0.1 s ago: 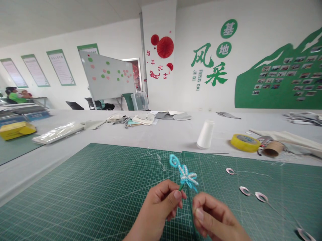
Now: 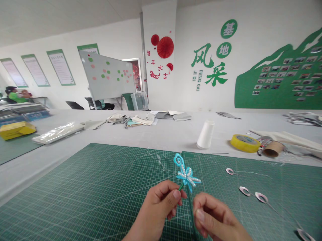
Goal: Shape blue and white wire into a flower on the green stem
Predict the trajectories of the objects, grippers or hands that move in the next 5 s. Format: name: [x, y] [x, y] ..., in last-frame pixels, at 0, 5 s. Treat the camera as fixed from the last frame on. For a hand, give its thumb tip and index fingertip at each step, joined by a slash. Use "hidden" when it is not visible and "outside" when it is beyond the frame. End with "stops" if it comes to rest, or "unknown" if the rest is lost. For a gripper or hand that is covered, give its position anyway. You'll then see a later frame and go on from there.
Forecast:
blue and white wire flower with green stem: [186, 178] [195, 191]
left hand: [183, 190]/[182, 200] [189, 204]/[193, 220]

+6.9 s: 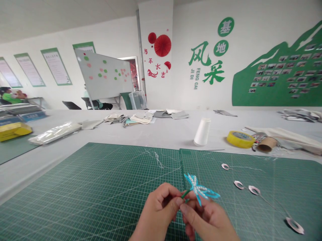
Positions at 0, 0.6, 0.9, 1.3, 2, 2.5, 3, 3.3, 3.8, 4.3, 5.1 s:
blue and white wire flower with green stem: [195, 189] [188, 183] [187, 182] [190, 185] [193, 187] [194, 188] [198, 193] [200, 196] [195, 188] [190, 183] [190, 182]
right hand: [180, 201]/[179, 207] [180, 204]/[182, 216] [181, 205]/[185, 218] [182, 207]/[188, 217] [180, 210]/[175, 194] [177, 204]/[180, 213] [182, 210]/[176, 200] [182, 207]/[180, 214] [184, 200]/[182, 208] [187, 198]/[187, 212] [185, 202]/[186, 216]

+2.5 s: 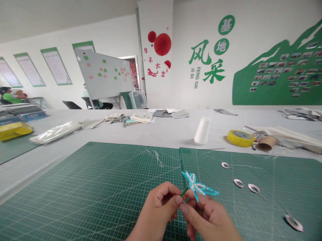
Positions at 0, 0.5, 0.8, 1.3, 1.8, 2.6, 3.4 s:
blue and white wire flower with green stem: [194, 186] [197, 191] [200, 194] [195, 186] [190, 181] [189, 180] [186, 177]
left hand: [185, 196]/[180, 202] [185, 198]/[180, 204] [185, 201]/[184, 205] [185, 196]/[177, 198] [184, 195]/[178, 199] [182, 192]/[179, 198] [181, 190]/[180, 200]
right hand: [177, 201]/[179, 211] [182, 207]/[176, 198] [181, 205]/[180, 211] [183, 197]/[182, 205] [186, 196]/[186, 209] [185, 199]/[185, 213] [185, 200]/[186, 213]

